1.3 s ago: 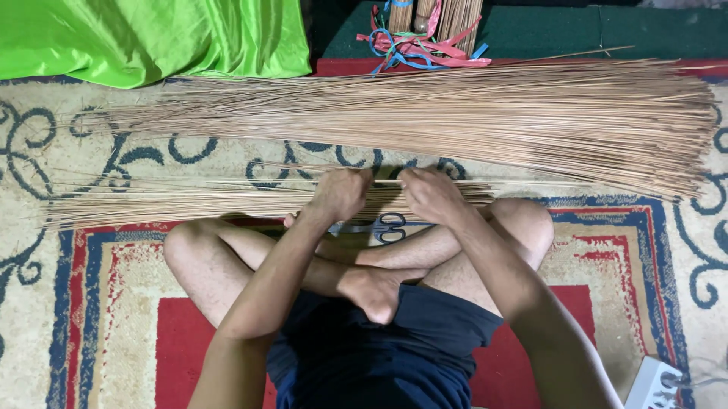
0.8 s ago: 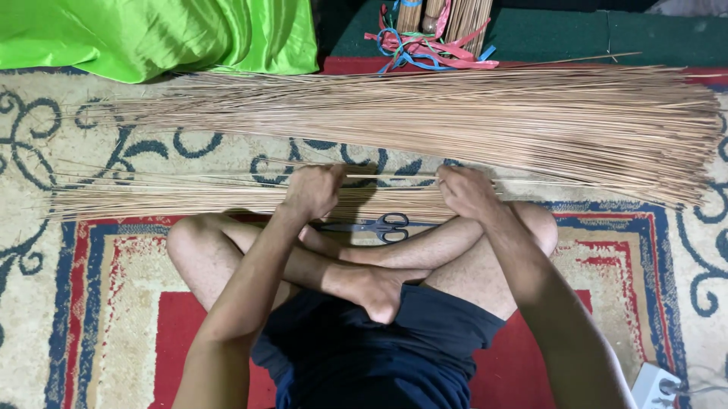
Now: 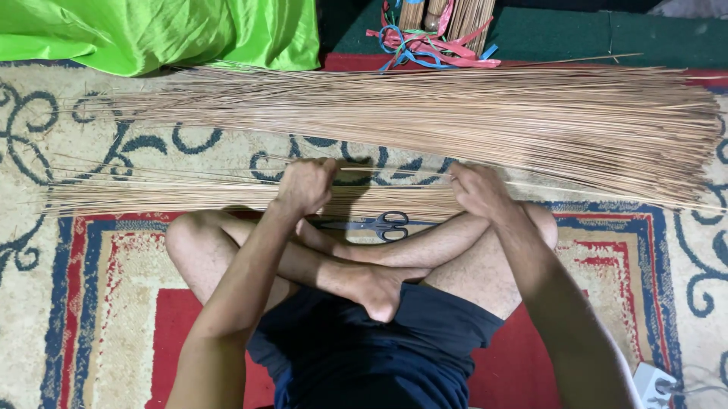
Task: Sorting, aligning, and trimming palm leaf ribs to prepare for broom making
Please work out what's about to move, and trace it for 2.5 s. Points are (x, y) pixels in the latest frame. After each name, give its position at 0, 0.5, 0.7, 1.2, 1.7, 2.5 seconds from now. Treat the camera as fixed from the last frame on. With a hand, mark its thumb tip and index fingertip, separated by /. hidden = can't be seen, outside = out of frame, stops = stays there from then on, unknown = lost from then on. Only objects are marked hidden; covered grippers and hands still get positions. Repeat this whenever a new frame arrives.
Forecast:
single thin palm leaf rib: (472, 177) (471, 190) (468, 192) (459, 193) (455, 193) (447, 189)
black-handled scissors: (378, 225) (378, 225) (378, 225) (378, 225) (369, 225) (404, 195)
left hand: (323, 186)/(326, 182) (381, 195)/(380, 185) (359, 195)/(361, 195) (319, 169)/(322, 155) (315, 168)/(321, 156) (327, 174)/(337, 168)
right hand: (451, 182)/(449, 182) (399, 193)/(396, 194) (399, 187)/(398, 189) (399, 187)/(398, 195) (392, 230)/(394, 221) (422, 213)/(413, 208)

